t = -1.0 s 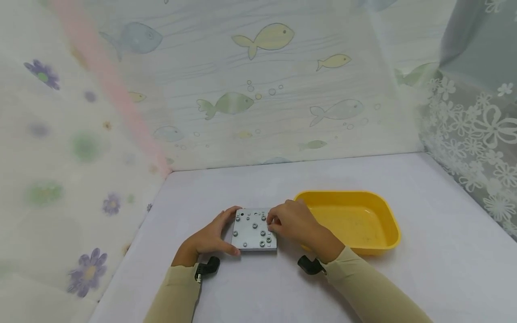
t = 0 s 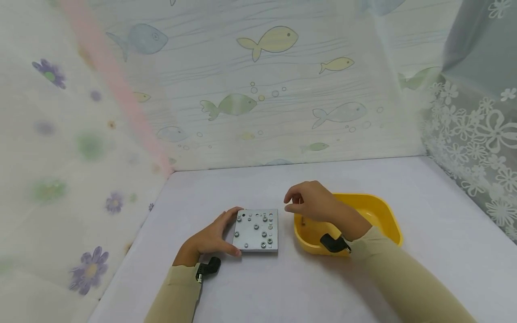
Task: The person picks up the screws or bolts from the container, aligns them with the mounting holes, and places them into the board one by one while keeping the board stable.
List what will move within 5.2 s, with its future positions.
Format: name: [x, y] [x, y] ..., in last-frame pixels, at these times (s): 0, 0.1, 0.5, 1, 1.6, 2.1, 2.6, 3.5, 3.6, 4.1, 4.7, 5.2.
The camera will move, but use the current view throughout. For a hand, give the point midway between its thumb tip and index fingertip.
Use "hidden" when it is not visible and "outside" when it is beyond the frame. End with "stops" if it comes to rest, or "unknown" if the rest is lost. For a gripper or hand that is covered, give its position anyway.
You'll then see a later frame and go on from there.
small silver screw: [303, 222] [303, 222] [303, 222] [303, 222] hidden hidden hidden [314, 211] [315, 210] [314, 214] [314, 211] [308, 203]
right hand: [283, 207] [287, 207] [296, 209] [301, 220] [303, 225] [306, 224] [309, 222] [317, 215] [318, 214] [315, 216] [315, 211] [308, 201]

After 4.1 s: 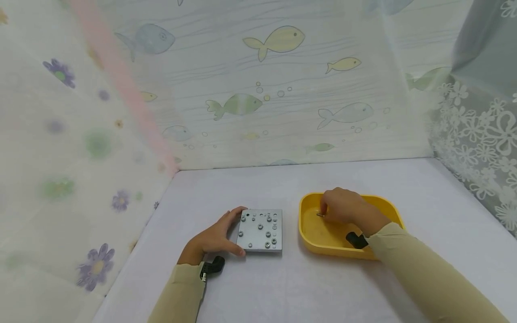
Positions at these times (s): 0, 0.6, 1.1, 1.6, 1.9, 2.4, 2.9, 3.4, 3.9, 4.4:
small silver screw: [319, 214] [319, 212] [313, 204] [301, 199] [292, 200] [280, 205] [276, 209] [275, 213] stops
right hand: [320, 216] [320, 212] [313, 202] [301, 198] [292, 200] [279, 204] [275, 207] [275, 212] stops

